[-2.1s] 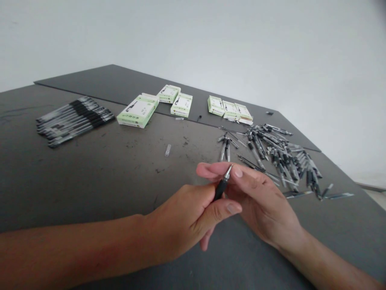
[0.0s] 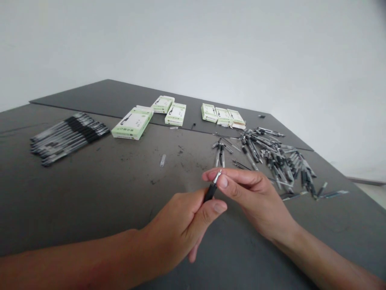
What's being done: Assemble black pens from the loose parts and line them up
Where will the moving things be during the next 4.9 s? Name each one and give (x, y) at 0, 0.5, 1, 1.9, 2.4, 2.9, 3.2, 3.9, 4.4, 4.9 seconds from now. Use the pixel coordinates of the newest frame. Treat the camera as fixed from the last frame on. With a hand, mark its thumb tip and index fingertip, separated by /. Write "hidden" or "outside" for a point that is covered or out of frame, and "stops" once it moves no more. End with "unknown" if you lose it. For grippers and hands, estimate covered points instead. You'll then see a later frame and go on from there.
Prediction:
black pen with rubber grip: (210, 192) (209, 190) (215, 196) (220, 207) (220, 208) (220, 206) (218, 203) (217, 194) (220, 197) (225, 202)
clear pen cap with black clip: hidden hidden hidden hidden hidden hidden hidden (238, 174) (239, 183) (235, 196)
left hand: (229, 199)/(210, 230) (226, 198)/(208, 225) (229, 207)/(211, 229) (236, 221)/(210, 237) (236, 223)/(211, 239) (235, 221)/(212, 237) (234, 218)/(210, 236) (215, 196)/(199, 232) (218, 199)/(200, 233) (229, 207)/(213, 232)
right hand: (214, 182)/(206, 177) (235, 152)/(228, 143) (249, 146)/(244, 140) unknown

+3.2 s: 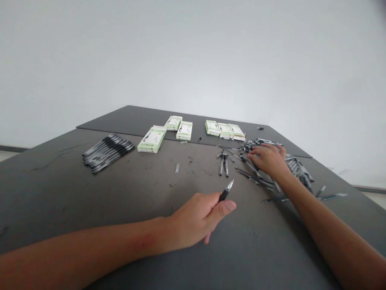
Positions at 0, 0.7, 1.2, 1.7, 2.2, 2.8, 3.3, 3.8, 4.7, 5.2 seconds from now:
black pen with rubber grip: (223, 196) (222, 188) (225, 190) (229, 192) (226, 190) (227, 185) (220, 180) (143, 160) (122, 157) (120, 156)
clear pen cap with black clip: hidden (235, 171) (236, 177) (234, 186) (230, 185) (232, 178) (224, 171) (150, 151) hidden hidden
left hand: (235, 204)/(219, 222) (220, 189)/(211, 216) (223, 191)/(212, 217) (231, 196)/(221, 217) (228, 194)/(218, 211) (227, 190)/(219, 208) (221, 184)/(217, 201) (146, 168)/(144, 174) (124, 166)/(120, 160) (124, 163)/(122, 155)
right hand: (250, 154)/(249, 157) (239, 175)/(233, 171) (239, 180)/(232, 175) (236, 186)/(229, 185) (235, 185)/(225, 182) (239, 168)/(226, 185) (256, 157)/(232, 139) (255, 154)/(240, 138) unknown

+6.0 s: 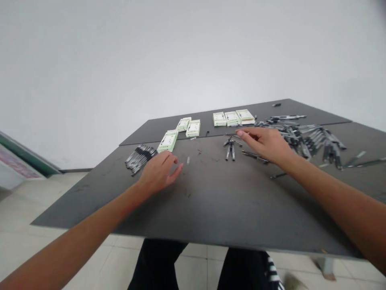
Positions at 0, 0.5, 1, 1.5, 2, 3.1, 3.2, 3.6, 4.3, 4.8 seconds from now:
clear pen barrel with black grip: (233, 151) (233, 151) (235, 153) (237, 152) (209, 152) (210, 159) (211, 160) (212, 162) (217, 171) (217, 171)
thin black ink refill: hidden hidden hidden hidden hidden (238, 134) (237, 135) (226, 112) (217, 125) (217, 126)
left hand: (181, 165)/(176, 164) (214, 171)/(210, 172) (216, 175)/(210, 180) (220, 180)/(213, 185) (213, 159)/(215, 165) (210, 161)/(207, 178) (210, 161)/(207, 177) (213, 166)/(205, 179) (216, 174)/(213, 184) (216, 175)/(212, 185)
right hand: (240, 135)/(237, 134) (234, 154)/(233, 149) (233, 163)/(234, 157) (239, 158)/(238, 155) (220, 166)/(221, 165) (241, 137)/(243, 137) (241, 137)/(243, 138) (224, 119)/(228, 127) (213, 136)/(217, 142) (213, 137)/(216, 144)

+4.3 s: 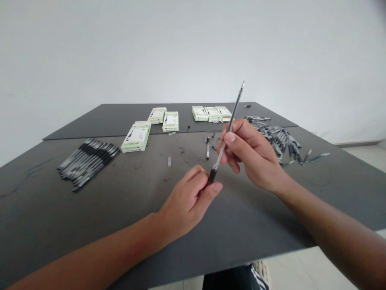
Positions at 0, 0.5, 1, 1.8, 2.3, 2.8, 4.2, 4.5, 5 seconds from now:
thin black ink refill: (232, 121) (231, 122) (211, 161) hidden hidden hidden hidden hidden hidden
right hand: (229, 135)/(227, 143) (227, 137)/(226, 146) (234, 128)/(219, 134) (229, 139)/(229, 137) (237, 134)/(237, 134) (261, 121)/(262, 119) (251, 137)/(250, 137) (251, 140)/(250, 139) (251, 134)/(250, 135)

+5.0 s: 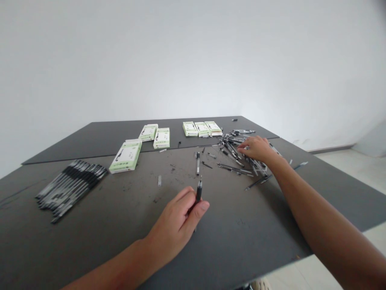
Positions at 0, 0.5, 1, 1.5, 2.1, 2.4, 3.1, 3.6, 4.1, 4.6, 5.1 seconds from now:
clear pen barrel with black grip: (198, 195) (199, 192) (202, 195) (204, 197) (205, 196) (201, 194) (196, 190) (193, 190) (194, 190) (190, 184) (190, 182)
silver pen tip cone: hidden (201, 173) (210, 177) (210, 182) (210, 184) (206, 182) (202, 177) (198, 174) (201, 174) (193, 169) (192, 169)
left hand: (206, 201)/(200, 215) (204, 201)/(200, 217) (206, 205)/(196, 222) (207, 206)/(196, 223) (209, 205)/(197, 222) (207, 203)/(199, 220) (201, 195)/(202, 215) (199, 193)/(199, 212) (200, 192)/(201, 211) (197, 189)/(197, 207) (196, 188)/(200, 203)
right hand: (239, 148)/(238, 148) (201, 180)/(197, 177) (213, 182)/(207, 177) (217, 186)/(210, 182) (213, 188)/(206, 181) (207, 190)/(202, 183) (190, 186)/(185, 181) (192, 177)/(190, 178) (189, 179)/(189, 179) (191, 176)/(185, 172) (191, 175)/(178, 176)

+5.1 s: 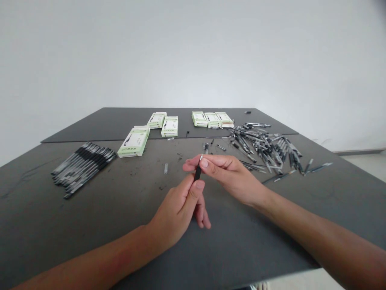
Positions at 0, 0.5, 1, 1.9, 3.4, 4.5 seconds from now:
left hand: (205, 179)/(207, 195) (202, 177)/(205, 191) (202, 178)/(202, 195) (205, 181)/(202, 199) (202, 176)/(199, 193) (203, 179)/(200, 195)
right hand: (200, 164)/(186, 164) (201, 162)/(183, 164) (201, 161)/(186, 159) (252, 126)/(254, 120) (255, 151)/(252, 150) (263, 143)/(263, 141)

